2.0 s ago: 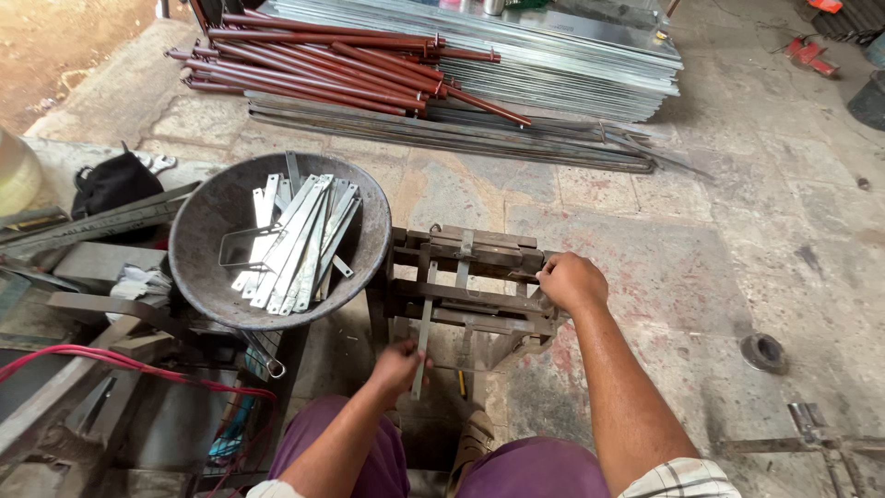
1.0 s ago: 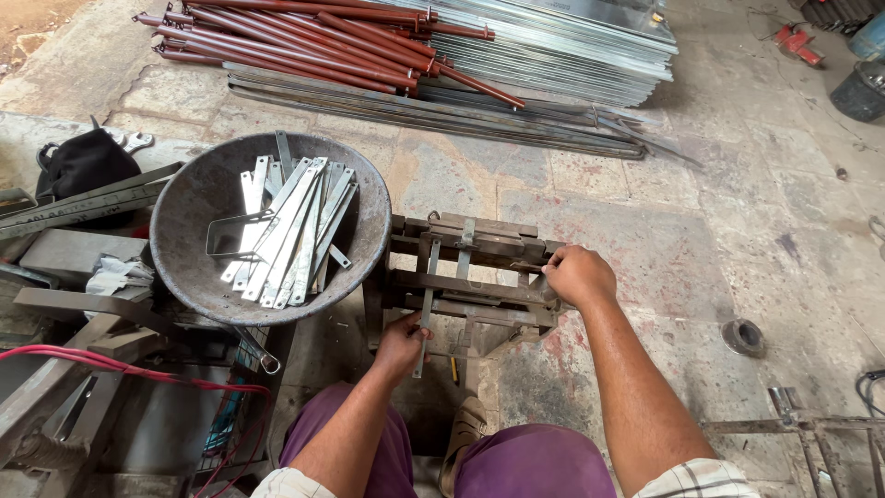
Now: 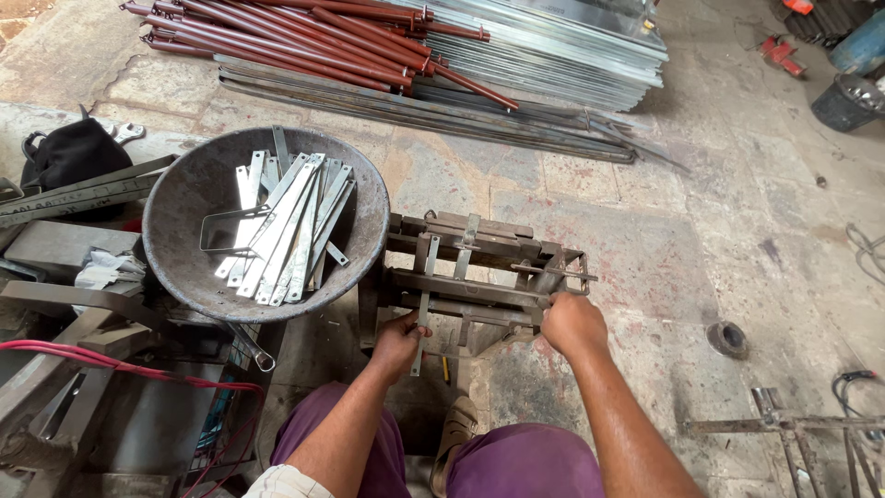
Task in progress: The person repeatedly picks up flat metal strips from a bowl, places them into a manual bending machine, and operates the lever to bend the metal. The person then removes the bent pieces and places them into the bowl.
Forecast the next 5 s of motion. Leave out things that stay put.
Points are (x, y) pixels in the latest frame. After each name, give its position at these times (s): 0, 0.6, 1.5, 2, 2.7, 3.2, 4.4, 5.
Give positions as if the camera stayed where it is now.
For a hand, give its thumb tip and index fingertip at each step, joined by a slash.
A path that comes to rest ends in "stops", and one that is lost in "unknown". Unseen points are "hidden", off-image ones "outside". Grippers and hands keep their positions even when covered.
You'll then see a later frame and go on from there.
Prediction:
bending machine lever: (553, 302) (543, 335) (557, 272) (555, 274) (551, 272) (549, 271) (542, 328) (555, 269)
metal strip with end holes: (425, 304) (423, 322) (425, 311) (415, 341) (419, 294) (419, 285) (427, 294) (431, 285)
left hand: (421, 328)/(425, 310) (423, 325)/(418, 316) (425, 330)/(418, 329) (412, 351)/(419, 353) (412, 311)/(417, 313) (412, 307)/(414, 308) (419, 318)/(418, 302) (420, 313)/(422, 307)
right hand: (551, 315)/(551, 305) (528, 370)/(542, 328) (550, 273)/(554, 271) (544, 269)/(551, 268) (539, 268)/(547, 268) (536, 266)/(542, 270) (528, 359)/(532, 326) (552, 253)/(577, 240)

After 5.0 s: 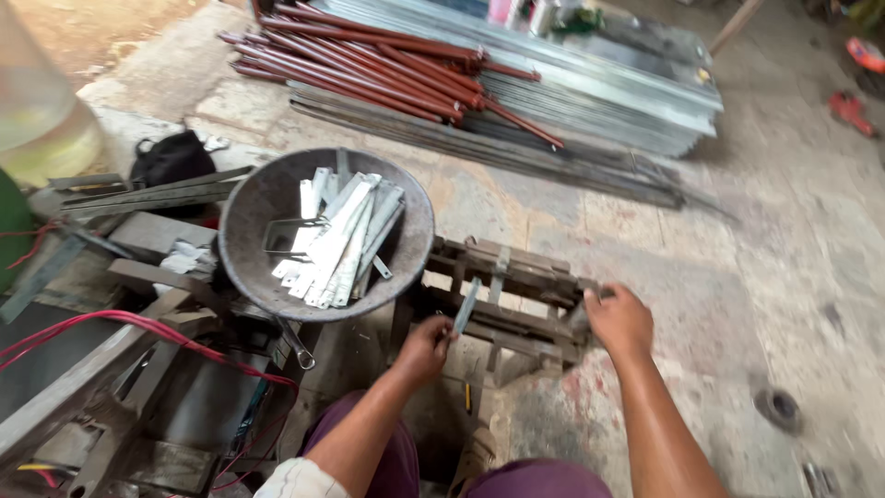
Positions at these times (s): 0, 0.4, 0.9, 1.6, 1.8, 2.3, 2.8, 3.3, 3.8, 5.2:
bending machine lever: (589, 307) (594, 324) stops
metal strip with end holes: (465, 310) (468, 347) (484, 385) (517, 405) (519, 407) (508, 411) (509, 416) (509, 420) (507, 421) (536, 391)
U-shaped metal bracket: (283, 239) (283, 239) (283, 239) (348, 279) (463, 400) (489, 412) (497, 419) (501, 427) (501, 431) (439, 351)
left hand: (452, 336)/(454, 330) (460, 364)/(463, 373) (371, 304)/(373, 286) (363, 287)/(358, 286) (451, 409)/(459, 375) (484, 418)/(487, 388) (502, 432)/(502, 400) (504, 435)/(500, 406) (503, 434)/(497, 405) (442, 378)/(438, 347)
right hand: (588, 290)/(614, 280) (506, 416)/(504, 391) (479, 419)/(474, 411) (516, 431)/(503, 427) (514, 442)/(507, 434) (508, 460)/(506, 446) (513, 461)/(509, 448) (512, 464)/(505, 450) (511, 467)/(507, 451) (538, 430)/(538, 424)

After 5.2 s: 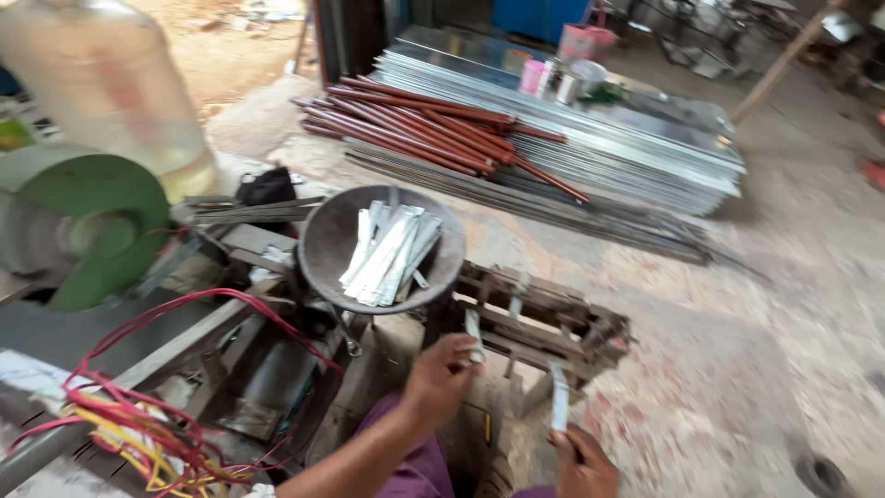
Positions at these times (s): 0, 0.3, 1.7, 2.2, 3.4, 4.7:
bending machine lever: (603, 336) (603, 336) (603, 336) (603, 336) (614, 353) (575, 331)
metal strip with end holes: (559, 398) (551, 398) (501, 466) (582, 445) hidden hidden
U-shaped metal bracket: (473, 336) (369, 268) (345, 266) stops
left hand: (475, 370)/(472, 345) (366, 291)/(389, 271) (459, 442)/(458, 434) (415, 454)/(406, 454) (409, 301)/(397, 297) (420, 342)/(420, 336)
right hand: (560, 433)/(560, 429) (553, 419)/(556, 416) (509, 478)/(513, 475) (580, 455)/(586, 447) (617, 347)/(624, 338) (569, 343)/(575, 325)

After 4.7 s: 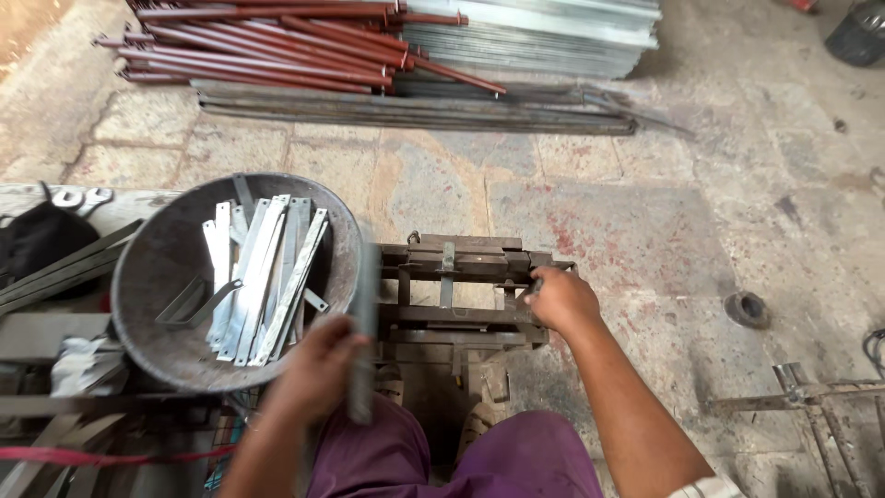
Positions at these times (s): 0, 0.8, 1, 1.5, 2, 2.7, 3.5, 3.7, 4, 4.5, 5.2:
bending machine lever: (534, 293) (554, 279) (555, 279) (555, 278) (555, 279) (554, 279) (554, 290) (556, 296) (559, 300) (555, 333) (559, 279)
metal strip with end holes: (364, 332) (434, 372) (433, 361) (438, 339) (435, 351) (442, 311) (442, 303) (443, 304) (443, 311) (440, 326) (444, 308)
left hand: (357, 338)/(359, 328) (436, 371)/(437, 372) (432, 370)/(434, 368) (432, 367)/(432, 348) (437, 342)/(439, 340) (444, 329)/(443, 329) (443, 328)/(445, 322) (443, 328)/(446, 322) (443, 328)/(448, 322) (425, 320)/(425, 310) (442, 325)/(444, 317)
right hand: (529, 303)/(534, 280) (550, 289)/(554, 278) (550, 288)/(555, 278) (547, 277)/(555, 273) (546, 278)/(555, 273) (543, 279)/(555, 272) (542, 293)/(554, 285) (543, 302)/(555, 289) (543, 308)/(556, 297) (536, 367)/(541, 339) (559, 286)/(559, 269)

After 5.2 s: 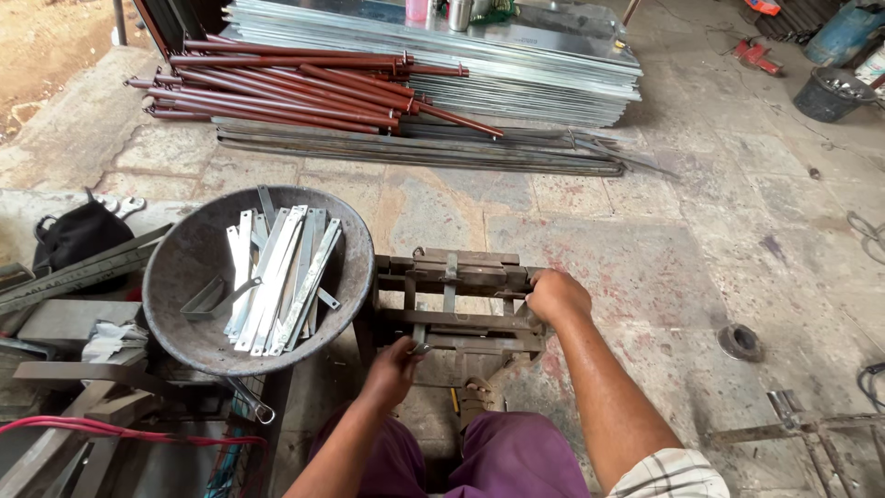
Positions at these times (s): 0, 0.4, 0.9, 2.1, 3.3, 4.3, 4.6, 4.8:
bending machine lever: (534, 299) (535, 296) (535, 297) (530, 295) (531, 297) (533, 350) (536, 344) (538, 301)
metal strip with end holes: (419, 339) (445, 380) (415, 378) (419, 318) (418, 319) (417, 326) (421, 325) (422, 307)
left hand: (419, 357)/(420, 348) (421, 391)/(412, 382) (404, 390)/(415, 402) (411, 334)/(416, 340) (412, 334)/(416, 342) (405, 339)/(406, 344) (423, 355)/(414, 346) (419, 332)/(418, 334)
right hand: (535, 307)/(533, 289) (530, 296)/(535, 283) (530, 297)/(535, 284) (523, 295)/(531, 285) (526, 293)/(531, 284) (514, 392)/(516, 367) (529, 361)/(530, 351) (533, 310)/(541, 307)

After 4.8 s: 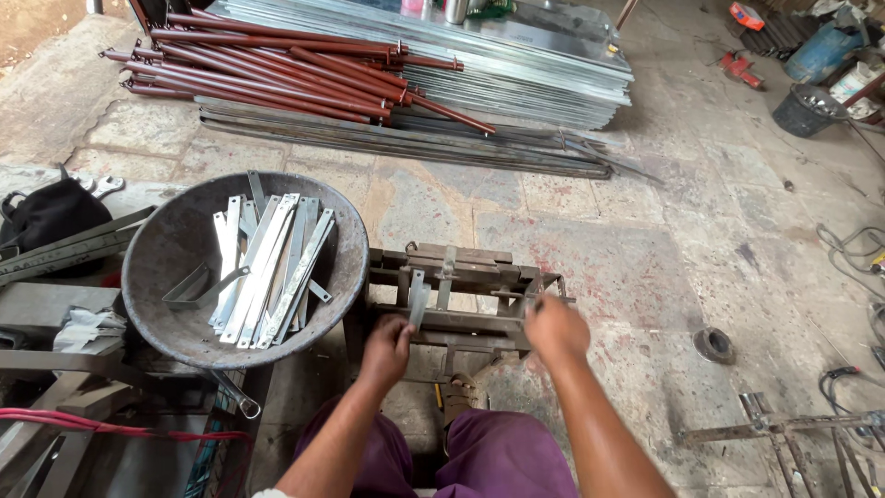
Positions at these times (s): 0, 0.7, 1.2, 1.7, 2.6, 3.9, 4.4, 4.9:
metal strip with end holes: (416, 303) (465, 424) (536, 412) hidden hidden hidden hidden hidden
metal strip with end holes: hidden hidden hidden hidden (405, 396) (410, 338) stops
left hand: (413, 328)/(411, 330) (447, 423)/(445, 426) (523, 438)/(528, 411) (291, 303)/(287, 299) (404, 427)/(403, 418) (406, 358)/(401, 345) (402, 354)/(403, 344) (402, 353)/(404, 343)
right hand: (529, 311)/(537, 308) (523, 279)/(528, 273) (527, 280)/(533, 276) (522, 280)/(528, 275) (524, 279)/(527, 276) (524, 281)/(528, 277) (521, 281)/(524, 277) (519, 288)/(523, 282)

